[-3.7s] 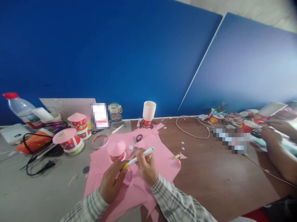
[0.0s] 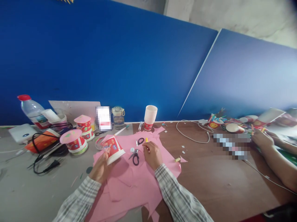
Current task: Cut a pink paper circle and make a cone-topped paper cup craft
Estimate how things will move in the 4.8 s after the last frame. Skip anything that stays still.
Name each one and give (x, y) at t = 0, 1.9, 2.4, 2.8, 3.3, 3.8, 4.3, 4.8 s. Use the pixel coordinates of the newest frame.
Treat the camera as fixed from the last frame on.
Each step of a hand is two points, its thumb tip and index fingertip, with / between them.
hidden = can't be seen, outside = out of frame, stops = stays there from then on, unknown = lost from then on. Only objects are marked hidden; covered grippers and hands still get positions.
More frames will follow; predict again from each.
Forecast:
red paper cup with pink cone top: (112, 149) (109, 149) (109, 149) (112, 154) (108, 150) (109, 151) (113, 154) (119, 160)
white marker with yellow end: (120, 131) hidden (128, 129) (125, 169) (119, 169) (118, 170) (122, 171) hidden
green marker cap: hidden hidden hidden (129, 175) (123, 185) hidden hidden hidden
left hand: (104, 153)/(113, 148) (101, 153)/(110, 149) (100, 153)/(109, 147) (99, 154)/(116, 149) (95, 150)/(109, 146) (96, 151)/(109, 144) (102, 154)/(116, 148) (106, 160)/(118, 157)

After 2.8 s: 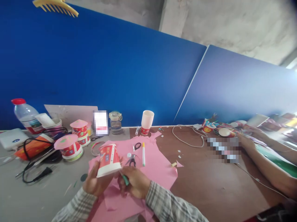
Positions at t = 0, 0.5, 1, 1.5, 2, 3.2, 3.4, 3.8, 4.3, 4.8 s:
red paper cup with pink cone top: (109, 160) (105, 155) (105, 157) (110, 159) (116, 166) (118, 163) stops
white marker with yellow end: (122, 175) (115, 174) (114, 176) (119, 177) hidden (137, 173) (137, 173) (137, 175) (137, 175) (138, 173)
green marker cap: (126, 181) (120, 191) hidden hidden hidden hidden hidden hidden hidden hidden
left hand: (95, 160)/(113, 154) (91, 155)/(106, 151) (92, 157)/(106, 149) (98, 160)/(113, 154) (103, 166)/(115, 162) (119, 167)/(119, 155) stops
right hand: (120, 168)/(119, 179) (115, 184)/(115, 196) (133, 153)/(131, 156) (124, 169)/(123, 172) unknown

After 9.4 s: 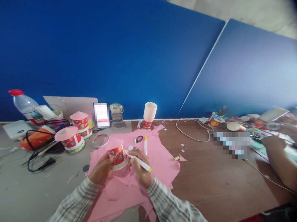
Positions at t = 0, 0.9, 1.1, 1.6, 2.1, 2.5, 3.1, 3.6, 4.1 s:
white marker with yellow end: (140, 162) (136, 172) (137, 167) (137, 169) (136, 172) (135, 170) (135, 169) (140, 162) (141, 162)
right hand: (132, 157)/(128, 155) (126, 168)/(120, 165) (129, 164)/(124, 161) (129, 164)/(124, 162) (127, 167)/(120, 166) (127, 166)/(121, 163) (127, 165)/(120, 162) (132, 158)/(127, 156) (132, 158)/(128, 155)

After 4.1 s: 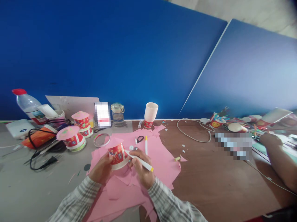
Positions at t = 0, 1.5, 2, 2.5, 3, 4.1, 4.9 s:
white marker with yellow end: (142, 162) (141, 165) (140, 164) (139, 167) (138, 171) (141, 164) (138, 168)
right hand: (134, 157)/(130, 155) (132, 161)/(127, 159) (133, 159)/(128, 157) (130, 163)/(125, 161) (128, 166)/(123, 163) (133, 159)/(128, 157) (130, 163)/(125, 161)

